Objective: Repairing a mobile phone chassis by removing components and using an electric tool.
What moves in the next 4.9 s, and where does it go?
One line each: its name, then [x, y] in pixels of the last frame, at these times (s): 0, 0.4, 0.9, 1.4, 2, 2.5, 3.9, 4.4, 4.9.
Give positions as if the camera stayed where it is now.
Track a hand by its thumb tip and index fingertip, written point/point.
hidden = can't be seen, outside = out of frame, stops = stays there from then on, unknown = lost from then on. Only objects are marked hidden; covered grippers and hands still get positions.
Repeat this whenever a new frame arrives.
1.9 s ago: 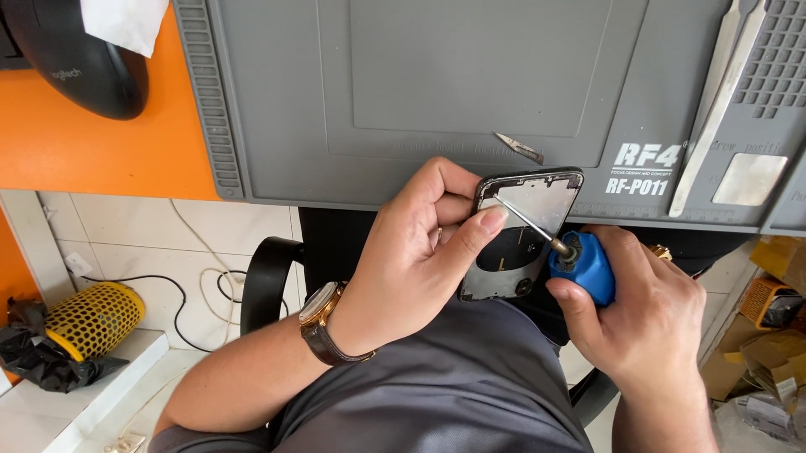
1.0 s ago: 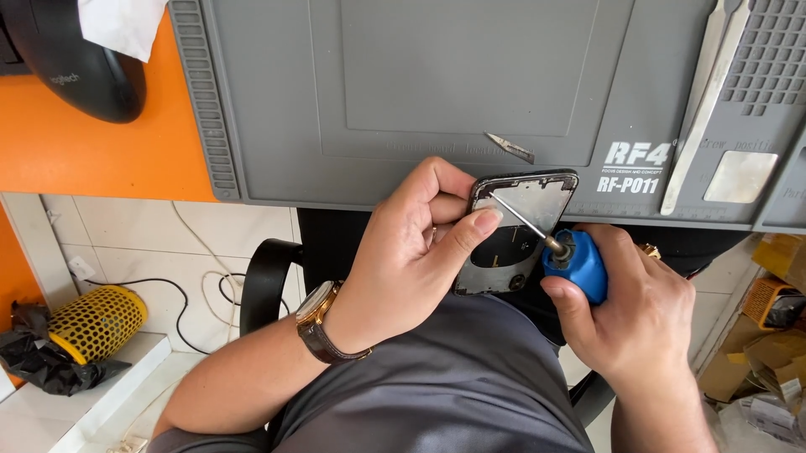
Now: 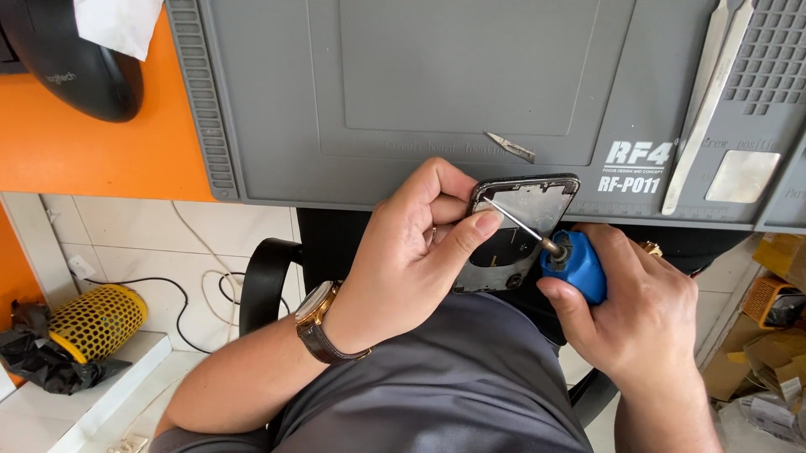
phone chassis with black charging coil: [511, 235] [512, 235] [510, 243] [505, 246] [503, 235] [500, 238] stops
blue electric rotary tool: [574, 264] [574, 264] [591, 269] stops
left hand: [491, 214]/[465, 220] [491, 213]/[465, 219] [487, 219]/[481, 189] [494, 239]/[501, 196] [497, 232]/[491, 187] [495, 224]/[515, 179] [494, 224]/[516, 185] [495, 220]/[499, 172] [495, 216]/[499, 188]
right hand: [545, 281]/[580, 241] [544, 281]/[577, 236] [576, 292]/[588, 240] [575, 290]/[589, 238] [575, 280]/[594, 235] [575, 279]/[596, 234] [568, 281]/[594, 232] [578, 281]/[594, 236] [575, 282]/[594, 234]

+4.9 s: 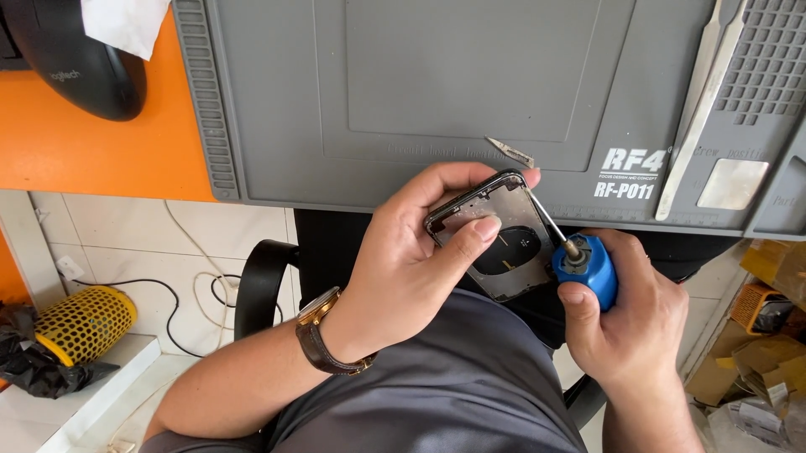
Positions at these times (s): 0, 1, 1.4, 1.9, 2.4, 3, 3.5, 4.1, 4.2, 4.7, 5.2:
right hand: [572, 286]/[590, 239] [563, 280]/[589, 239] [556, 278]/[586, 234] [553, 281]/[582, 235] [549, 282]/[580, 238] [546, 282]/[579, 237] [546, 284]/[576, 239] [554, 281]/[586, 237] stops

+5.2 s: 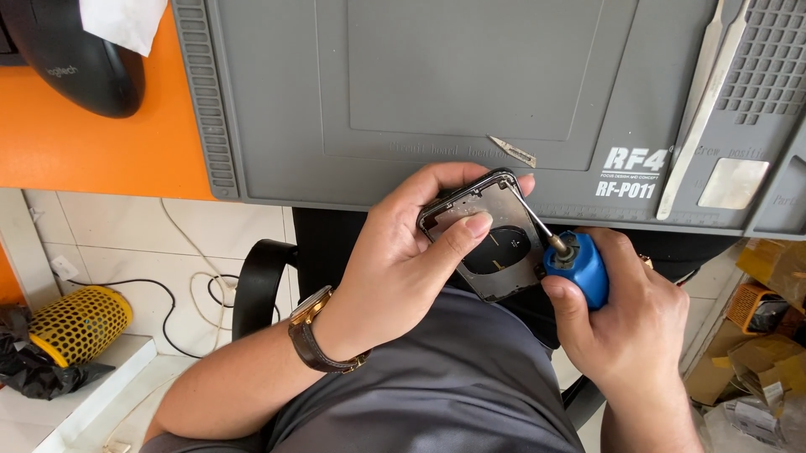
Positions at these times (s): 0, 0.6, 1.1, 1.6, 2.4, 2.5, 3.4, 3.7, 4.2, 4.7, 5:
phone chassis with black charging coil: [487, 237] [489, 237] [489, 237] [490, 236] [485, 252] [462, 255] [409, 148] stops
blue electric rotary tool: [577, 267] [575, 266] [575, 266] [574, 265] [582, 282] [596, 290] [552, 380] [471, 426] [472, 351] [514, 341] [511, 350]
left hand: [487, 217]/[491, 189] [490, 217]/[497, 193] [492, 217]/[496, 192] [492, 217]/[498, 191] [482, 228]/[492, 192] [467, 226]/[481, 183] [470, 394]/[538, 376] outside [203, 379]/[285, 359] [393, 326]/[396, 308] [384, 333]/[370, 339]
right hand: [555, 279]/[585, 237] [554, 280]/[583, 237] [553, 280]/[583, 235] [552, 281]/[582, 236] [571, 305]/[566, 251] [593, 322]/[570, 256] [567, 423]/[521, 319] outside/[441, 391] [466, 386]/[442, 318] [491, 364]/[489, 310] [488, 378]/[484, 321]

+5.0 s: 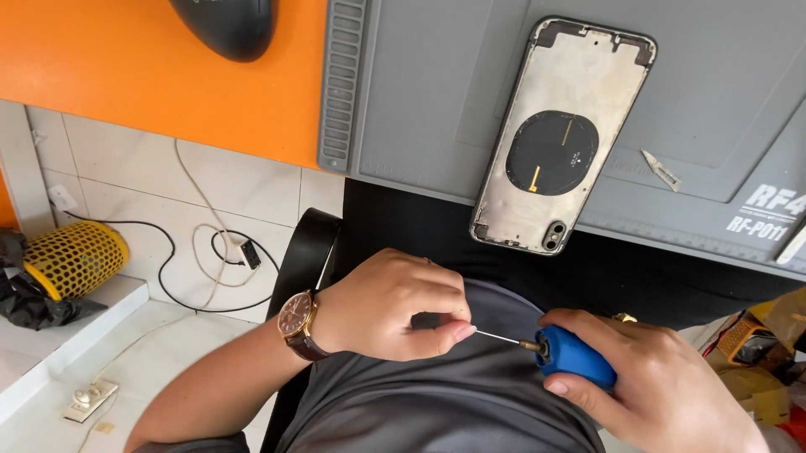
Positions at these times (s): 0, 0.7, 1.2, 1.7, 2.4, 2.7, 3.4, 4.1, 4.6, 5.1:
blue electric rotary tool: [574, 357] [526, 327] [490, 313] [485, 349] [684, 313] [653, 335] [562, 329] [556, 342] [625, 336] [673, 343]
left hand: [468, 326]/[449, 329] [440, 294]/[468, 305] [411, 258]/[452, 273] [110, 335]/[199, 240] [456, 306]/[464, 254] [475, 286]/[499, 257] [443, 241]/[477, 264] [459, 308]/[430, 302] [430, 252]/[420, 259] [409, 249]/[410, 255]
right hand: [549, 382]/[545, 323] [484, 350]/[515, 276] [475, 312]/[519, 275] [481, 369]/[506, 306] [620, 317]/[680, 274] [586, 352]/[640, 279] [538, 319]/[599, 288] [546, 354]/[551, 300] [607, 342]/[632, 282] [634, 348]/[671, 271]

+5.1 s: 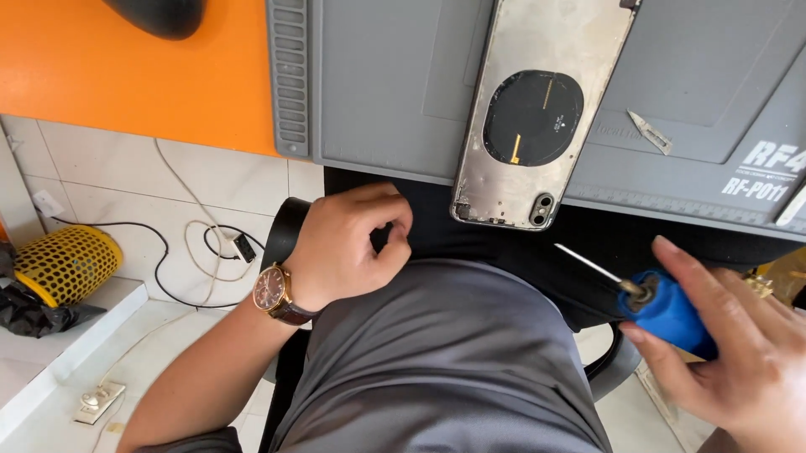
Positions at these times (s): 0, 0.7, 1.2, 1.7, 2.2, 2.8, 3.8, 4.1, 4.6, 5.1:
phone chassis with black charging coil: [539, 103] [539, 103] [539, 103] [539, 103] [539, 103] [539, 103] [544, 107] [544, 108] [542, 111] [548, 118]
blue electric rotary tool: [669, 315] [780, 384] outside outside [660, 333] [620, 271] stops
left hand: [392, 234]/[393, 241] [505, 230]/[496, 204] [577, 186]/[591, 205] [587, 194]/[584, 209] [532, 288]/[541, 286] [452, 229]/[467, 209] [458, 224]/[466, 210] [458, 223]/[466, 211] [455, 224]/[467, 213] [459, 227]/[473, 215]

